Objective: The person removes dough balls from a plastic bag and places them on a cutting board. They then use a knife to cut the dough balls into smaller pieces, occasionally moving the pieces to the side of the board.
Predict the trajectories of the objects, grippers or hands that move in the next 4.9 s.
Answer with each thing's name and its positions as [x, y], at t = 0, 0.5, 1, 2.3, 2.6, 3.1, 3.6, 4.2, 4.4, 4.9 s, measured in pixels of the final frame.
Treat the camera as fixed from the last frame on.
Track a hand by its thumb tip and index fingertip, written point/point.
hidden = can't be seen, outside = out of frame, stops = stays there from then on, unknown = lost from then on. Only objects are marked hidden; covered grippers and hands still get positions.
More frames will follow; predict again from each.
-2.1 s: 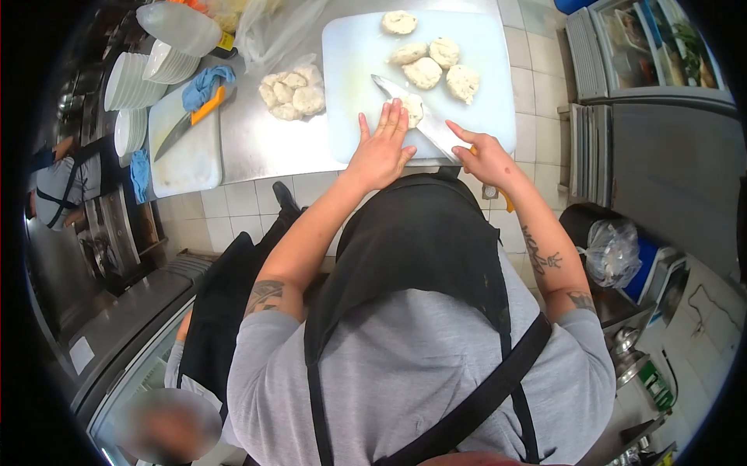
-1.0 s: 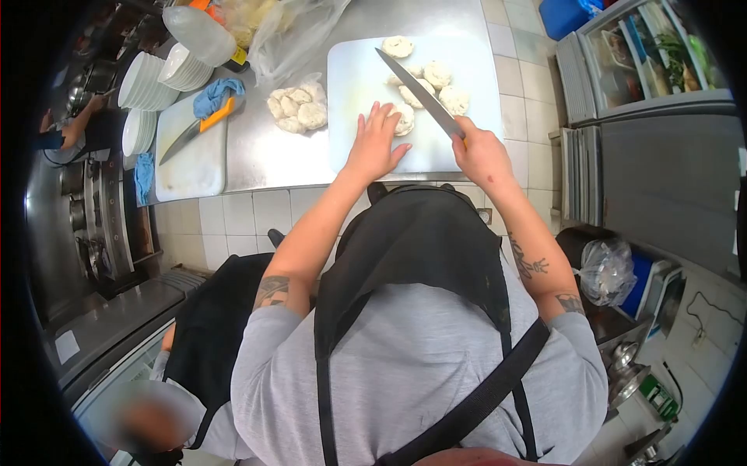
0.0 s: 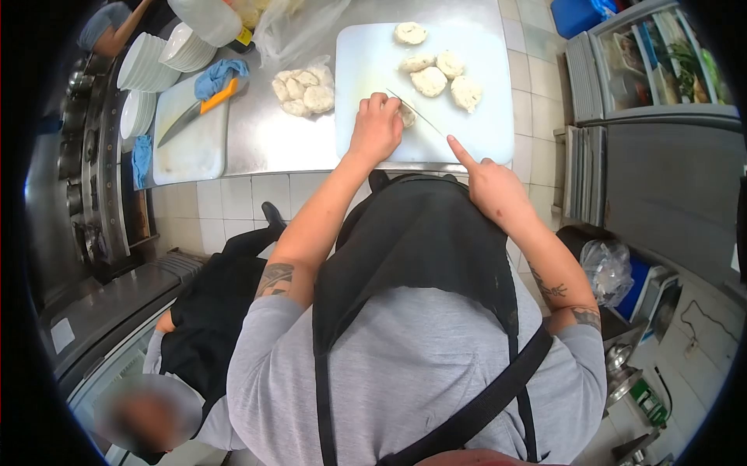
chef's knife with orange handle: [444, 136] [438, 133] [436, 135] [435, 137] [429, 135] [426, 139] [458, 145] [508, 162] [499, 151] [490, 132]
round dough ball: [402, 115] [400, 116] [398, 114] [398, 113] [400, 112] [400, 112] [411, 101] [409, 99] [392, 109] [343, 67]
left hand: [397, 118]/[399, 104] [395, 120]/[398, 107] [393, 118]/[392, 106] [388, 120]/[387, 113] [385, 122]/[383, 116] [385, 126]/[386, 116] [397, 124]/[408, 114] [424, 123]/[424, 104] [409, 123]/[409, 108] [354, 57]/[351, 54]
right hand: [481, 179]/[452, 137] [474, 174]/[447, 135] [479, 179]/[445, 139] [467, 163]/[440, 127] [471, 172]/[439, 135] [463, 171]/[432, 138] [481, 157]/[477, 140] [528, 199]/[532, 190] [512, 186]/[515, 177] [500, 168]/[503, 161]

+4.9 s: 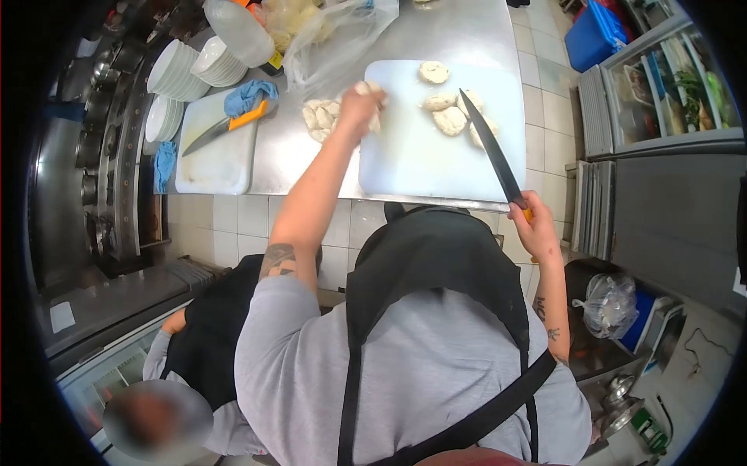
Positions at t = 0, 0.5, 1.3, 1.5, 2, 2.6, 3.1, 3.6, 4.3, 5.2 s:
chef's knife with orange handle: [504, 172] [512, 195] [465, 173] [461, 170] [479, 197] [470, 192] [450, 180] [426, 164] [445, 145] [455, 164]
round dough ball: [371, 103] [339, 39] [327, 51] stops
round dough ball: [433, 72] [433, 72] [344, 81] [367, 127] [422, 151] [421, 150] [420, 150] [412, 149] [419, 141] [423, 145]
left hand: [382, 93]/[378, 90] [323, 29]/[315, 38] [340, 73]/[350, 66] [369, 125]/[373, 119] [415, 162]/[415, 145] [418, 175]/[415, 147] [420, 179]/[415, 148] [417, 188]/[406, 152] [418, 175]/[413, 145] [421, 150]/[422, 139]
right hand: [512, 206]/[515, 199] [514, 228]/[516, 225] [478, 191]/[480, 184] [476, 185]/[475, 179] [489, 216]/[487, 190] [478, 208]/[474, 186] [456, 190]/[453, 166] [435, 176]/[425, 153] [461, 160]/[455, 140] [483, 201]/[465, 163]

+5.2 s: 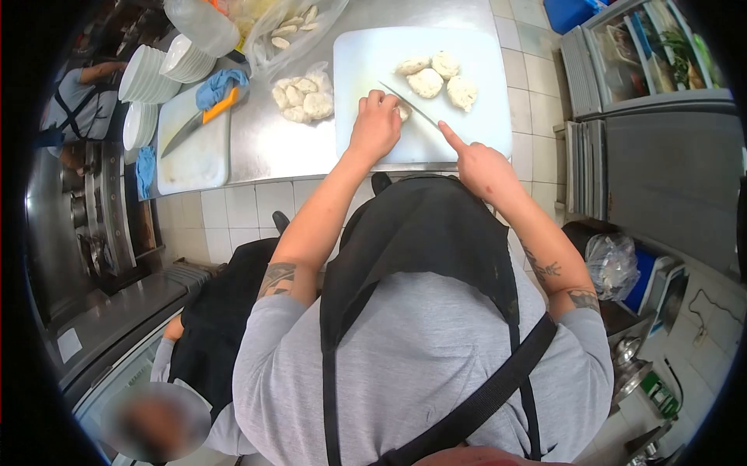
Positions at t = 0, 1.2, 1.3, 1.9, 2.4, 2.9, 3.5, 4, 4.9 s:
chef's knife with orange handle: [434, 125] [432, 133] [430, 133] [434, 137] [430, 137] [429, 137] [425, 137] [432, 138] [532, 152]
round dough ball: [398, 110] [397, 112] [397, 112] [396, 114] [399, 108] [401, 107] [398, 109] [403, 105] [414, 102]
left hand: [397, 114]/[397, 103] [391, 115]/[392, 105] [391, 114]/[392, 105] [388, 115]/[386, 108] [388, 115]/[387, 107] [384, 120]/[383, 114] [381, 125]/[381, 114] [383, 127]/[395, 111] [421, 114]/[417, 95]
right hand: [468, 161]/[445, 123] [472, 177]/[442, 136] [466, 174]/[438, 135] [477, 177]/[444, 137] [463, 169]/[435, 132] [473, 174]/[440, 136] [465, 167]/[431, 134] [474, 166]/[440, 138] [538, 188]/[543, 157]

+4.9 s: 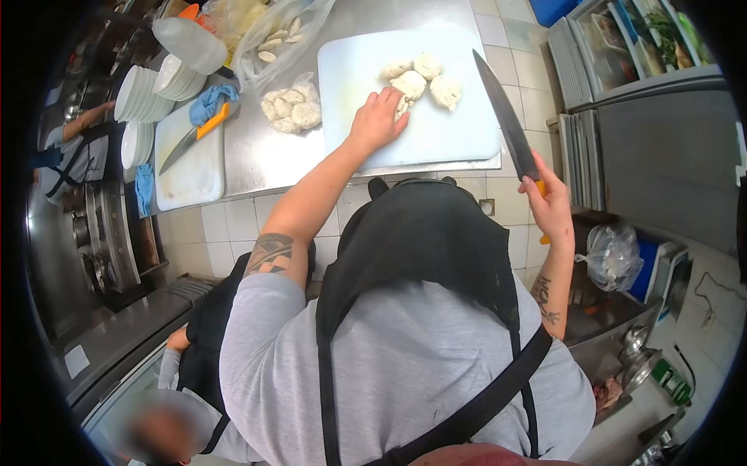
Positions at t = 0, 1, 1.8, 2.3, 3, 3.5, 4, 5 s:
chef's knife with orange handle: [517, 144] [497, 144] [498, 146] [482, 139] [477, 132] [476, 133] [480, 135] [458, 160]
round dough ball: [398, 105] [412, 111] [289, 29] hidden hidden hidden hidden hidden
oval dough ball: [396, 69] [396, 69] [396, 69] [396, 69] [396, 69] [396, 69] [404, 64] [392, 117]
small bunch of dough slices: hidden hidden [400, 120] [401, 116] [374, 140] [286, 51] hidden hidden
left hand: [406, 116]/[400, 98] [411, 121]/[416, 95] [315, 26]/[290, 18] [423, 124]/[414, 103] [384, 146]/[381, 140] [309, 49]/[301, 47] [405, 95]/[420, 67] [398, 146]/[391, 116]
right hand: [527, 181]/[529, 148] [507, 178]/[508, 147] [506, 181]/[509, 153] [495, 172]/[494, 142] [490, 169]/[489, 139] [489, 168]/[487, 139] [484, 164]/[488, 167] [470, 180]/[464, 152]

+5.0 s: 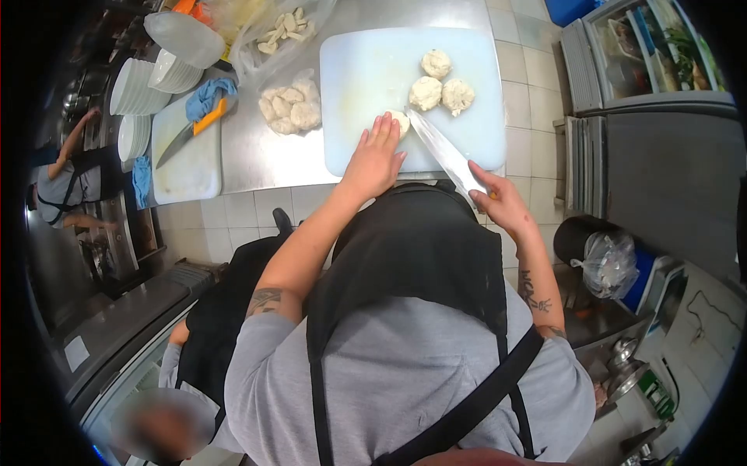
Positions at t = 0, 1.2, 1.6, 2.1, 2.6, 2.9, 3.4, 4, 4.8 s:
chef's knife with orange handle: [461, 172] [417, 139] [405, 134] [410, 156] [410, 149] [421, 138] [432, 124] [427, 127] [428, 134]
left hand: [401, 154]/[394, 122] [400, 162]/[392, 124] [403, 163]/[391, 124] [401, 164]/[386, 128] [387, 168]/[377, 131] [396, 160]/[388, 121] [381, 135]/[406, 117] [400, 135]/[387, 101] [399, 136]/[387, 107]
right hand: [472, 194]/[468, 164] [424, 150]/[420, 121] [408, 144]/[406, 115] [426, 175]/[415, 143] [431, 164]/[414, 140] [438, 154]/[431, 128] [452, 146]/[453, 134] [448, 155]/[442, 135] [443, 155]/[445, 147]

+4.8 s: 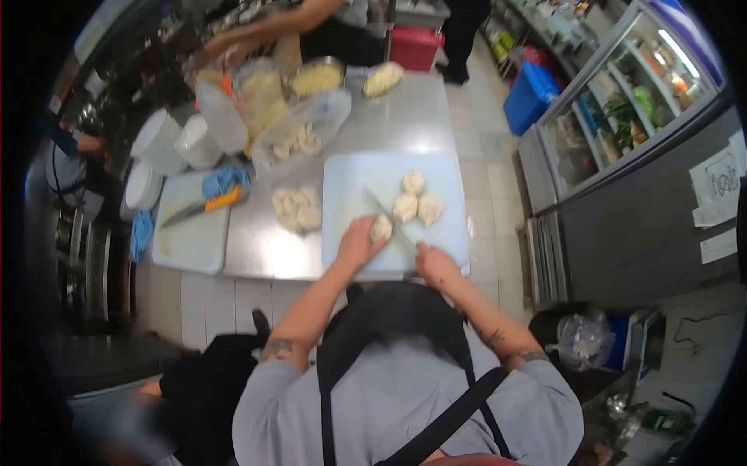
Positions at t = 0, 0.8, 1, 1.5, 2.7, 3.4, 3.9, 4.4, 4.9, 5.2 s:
chef's knife with orange handle: [407, 240] [415, 248] [414, 249] [415, 250] [414, 254] [416, 252] [408, 256] [439, 257] [470, 238] [425, 229]
left hand: [385, 242]/[376, 217] [381, 228]/[380, 220] [381, 229]/[380, 220] [378, 229]/[376, 221] [372, 231]/[372, 223] [370, 235]/[370, 228] [370, 238]/[370, 233] [382, 250]/[395, 230] [407, 230]/[396, 206] [394, 243]/[395, 232]
right hand: [419, 257]/[421, 251] [441, 282]/[423, 251] [440, 282]/[422, 252] [441, 283]/[423, 253] [442, 284]/[421, 256] [442, 275]/[423, 250] [438, 283]/[416, 257] [461, 269]/[448, 239] [483, 264]/[485, 232] [443, 260]/[441, 233]

